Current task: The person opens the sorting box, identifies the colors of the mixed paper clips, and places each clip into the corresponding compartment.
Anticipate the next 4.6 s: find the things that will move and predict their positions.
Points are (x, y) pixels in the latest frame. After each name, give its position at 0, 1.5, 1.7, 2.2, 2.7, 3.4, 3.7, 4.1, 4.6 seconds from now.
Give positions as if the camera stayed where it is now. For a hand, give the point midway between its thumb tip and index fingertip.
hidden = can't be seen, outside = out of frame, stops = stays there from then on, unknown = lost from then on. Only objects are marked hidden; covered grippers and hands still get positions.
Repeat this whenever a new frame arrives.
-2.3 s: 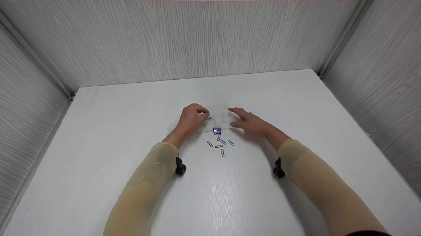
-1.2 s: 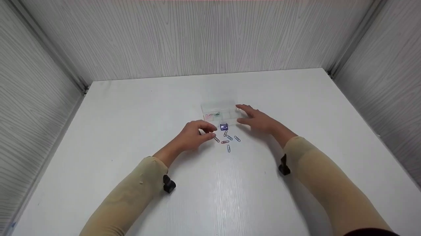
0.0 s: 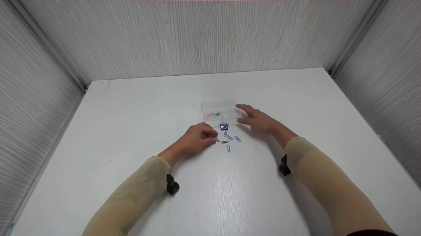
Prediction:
red paper clip: (216, 139) (217, 140) (217, 140) (217, 140) (216, 131) (211, 118) (210, 123) stops
left hand: (214, 135) (214, 138) (213, 138) (213, 137) (212, 128) (207, 116) (207, 116) (209, 119) (219, 130)

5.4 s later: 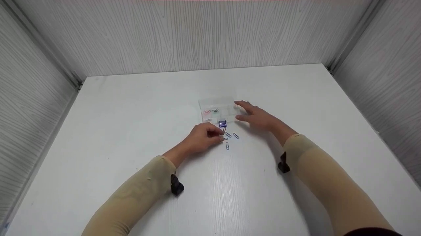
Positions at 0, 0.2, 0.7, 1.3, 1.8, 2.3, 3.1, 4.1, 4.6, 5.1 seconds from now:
red paper clip: (224, 139) (224, 139) (225, 139) (225, 140) (224, 140) (220, 132) (213, 114) (212, 119) stops
left hand: (221, 134) (221, 135) (221, 135) (221, 137) (221, 137) (217, 129) (209, 110) (210, 114) (218, 126) (221, 129)

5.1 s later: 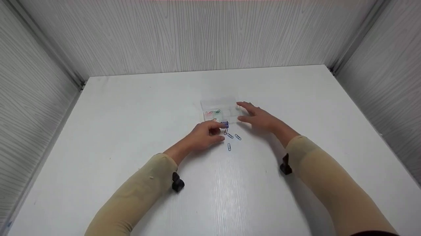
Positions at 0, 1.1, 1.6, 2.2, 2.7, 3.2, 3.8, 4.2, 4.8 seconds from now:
red paper clip: (226, 131) (223, 138) (224, 141) (222, 140) (221, 135) (213, 119) (211, 112) (211, 113) (212, 119)
left hand: (223, 130) (222, 137) (221, 138) (220, 136) (218, 132) (210, 116) (207, 110) stops

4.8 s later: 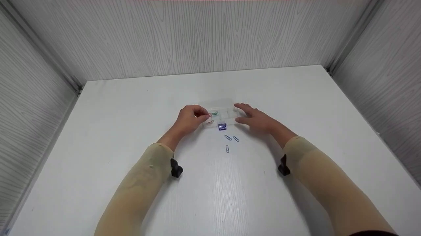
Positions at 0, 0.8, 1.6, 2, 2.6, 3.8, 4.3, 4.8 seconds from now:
blue paper clip: (227, 149) (227, 149) (227, 149) (228, 149) (227, 149) (227, 115) (224, 121) (224, 121)
left hand: (206, 113) (209, 117) (223, 138) (225, 143) (225, 145) (223, 111) (222, 111) (223, 128)

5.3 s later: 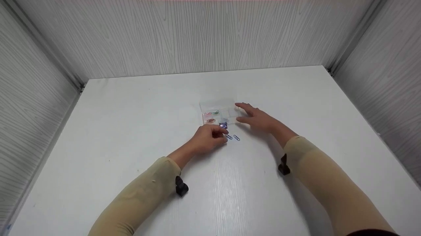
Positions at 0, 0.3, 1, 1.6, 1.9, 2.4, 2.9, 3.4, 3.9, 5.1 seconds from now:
blue paper clip: (229, 137) (229, 137) (230, 139) (231, 141) (230, 139) (230, 121) (229, 111) (228, 117) stops
left hand: (225, 134) (226, 135) (226, 136) (226, 138) (225, 135) (225, 118) (224, 107) (224, 108) (225, 113) (232, 134)

